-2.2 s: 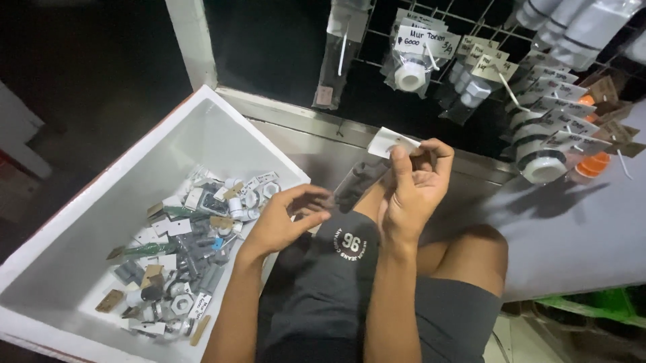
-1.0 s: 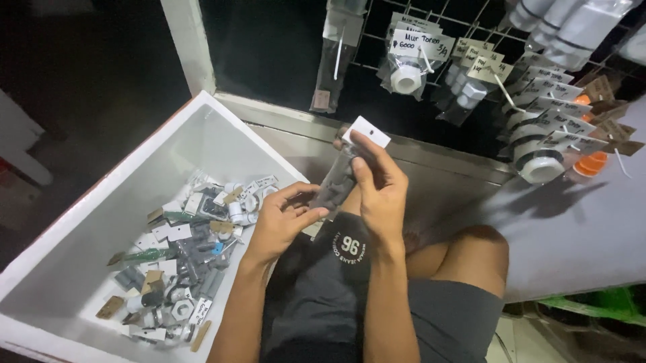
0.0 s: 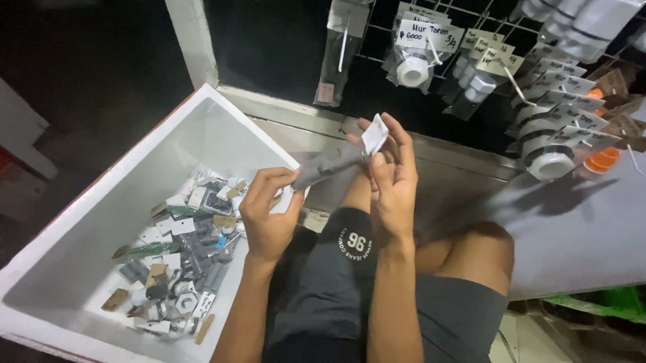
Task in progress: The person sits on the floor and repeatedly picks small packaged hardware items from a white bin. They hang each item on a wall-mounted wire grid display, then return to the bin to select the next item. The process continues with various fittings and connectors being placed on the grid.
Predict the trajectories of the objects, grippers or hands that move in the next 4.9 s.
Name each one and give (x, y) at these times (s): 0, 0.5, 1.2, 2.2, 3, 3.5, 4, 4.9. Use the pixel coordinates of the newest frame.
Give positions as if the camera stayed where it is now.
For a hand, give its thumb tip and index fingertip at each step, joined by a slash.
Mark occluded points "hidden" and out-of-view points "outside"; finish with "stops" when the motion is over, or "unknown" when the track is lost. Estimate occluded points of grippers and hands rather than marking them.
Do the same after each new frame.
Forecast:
clear packet of gray fittings with white header: (338, 159) (335, 161) (331, 163) (290, 168) (265, 167) (262, 159) (267, 170) (277, 174)
clear packet of gray fittings with pink sticker: (338, 52) (338, 52) (338, 52) (338, 52) (323, 76) (320, 136) (318, 174) (308, 179)
left hand: (302, 187)/(300, 177) (295, 182)/(296, 177) (313, 195)/(313, 189) (307, 184)/(303, 173) (266, 176)/(270, 163) (262, 173)/(268, 155) (269, 183)/(274, 157) (277, 194)/(283, 166)
right hand: (374, 155)/(385, 116) (348, 161)/(382, 114) (345, 153)/(345, 137) (325, 81)/(353, 63) (330, 94)/(341, 68) (329, 155)/(339, 122) (325, 184)/(327, 155) (316, 194)/(316, 170)

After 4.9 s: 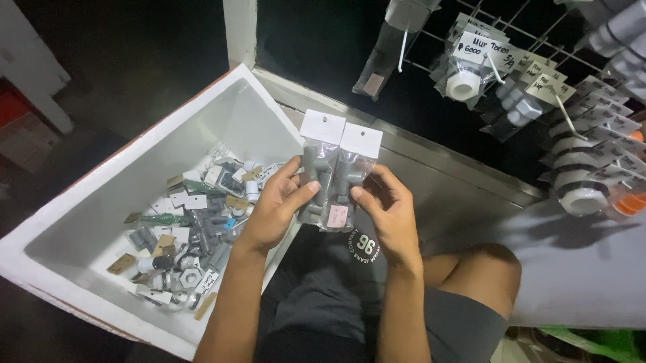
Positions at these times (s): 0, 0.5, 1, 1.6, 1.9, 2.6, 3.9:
clear packet of gray fittings with white header: (318, 166) (323, 162) (322, 163) (321, 164) (306, 164) (362, 82) (362, 57)
clear packet of gray fittings with pink sticker: (350, 176) (350, 178) (342, 173) (341, 175) (361, 169) (396, 123) (411, 48)
left hand: (315, 186)/(323, 159) (323, 186)/(329, 157) (320, 184)/(331, 157) (327, 187)/(333, 160) (320, 179)/(320, 164) (393, 85)/(372, 113) (376, 63)/(367, 31)
right hand: (351, 192)/(354, 169) (352, 192)/(358, 168) (348, 181)/(360, 167) (347, 181)/(359, 157) (363, 180)/(389, 157) (399, 141)/(410, 112) (401, 106)/(420, 70)

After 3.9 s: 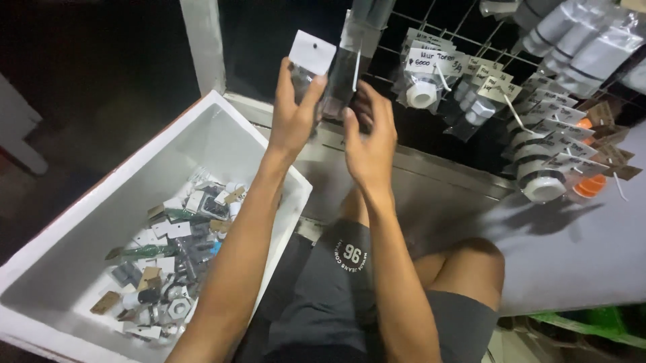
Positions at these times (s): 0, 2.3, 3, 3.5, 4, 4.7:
clear packet of gray fittings with white header: (307, 79) (345, 101) (346, 109) (359, 85) (330, 102) (330, 102)
right hand: (348, 117)/(359, 84) (367, 123)/(378, 80) (364, 104)/(370, 82) (375, 75)/(375, 50) (337, 103)/(344, 75) (199, 219)/(197, 209)

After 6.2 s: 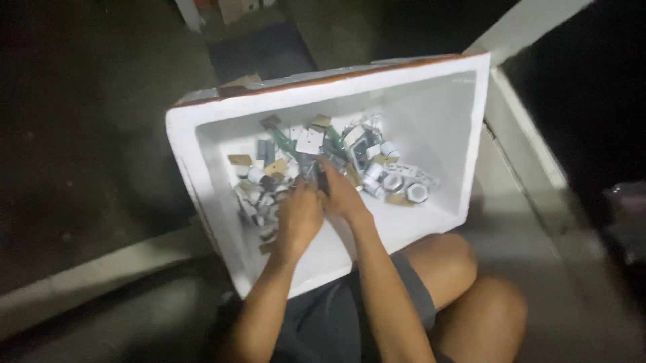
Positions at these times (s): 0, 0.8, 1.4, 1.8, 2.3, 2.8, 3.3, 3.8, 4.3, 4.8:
clear packet of dark fittings with pink sticker: (309, 159) (310, 172) (304, 178) (309, 192) (308, 189) (314, 186) (322, 193) (329, 207) (401, 257) outside
left hand: (318, 197)/(313, 193) (304, 203)/(297, 188) (293, 164)/(293, 162) (308, 185)/(288, 162) (302, 188)/(295, 170) (314, 199)/(301, 177) (325, 206)/(315, 189) (325, 211)/(323, 199) (388, 252)/(385, 232) outside
right hand: (316, 193)/(322, 159) (293, 209)/(294, 181) (313, 197)/(313, 181) (315, 205)/(320, 189) (308, 215)/(318, 188) (309, 216)/(315, 205) (320, 219)/(326, 210) (329, 229)/(332, 223) (437, 283)/(440, 273) outside

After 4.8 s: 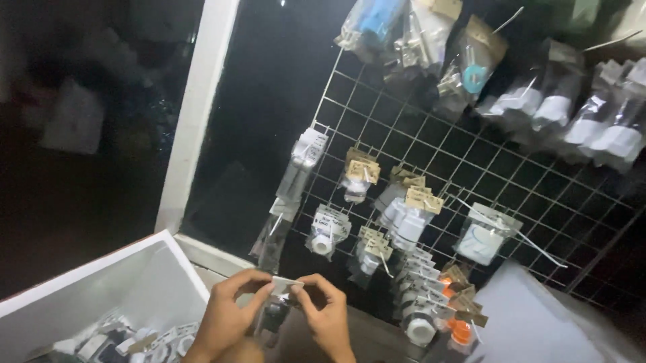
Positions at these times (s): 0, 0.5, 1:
clear packet of dark fittings with pink sticker: (275, 310) (288, 277) (278, 262)
left hand: (270, 294)/(273, 284) (286, 261)/(277, 248) (276, 246)/(281, 239)
right hand: (295, 291)/(294, 289) (308, 263)/(312, 263) (294, 245)/(294, 238)

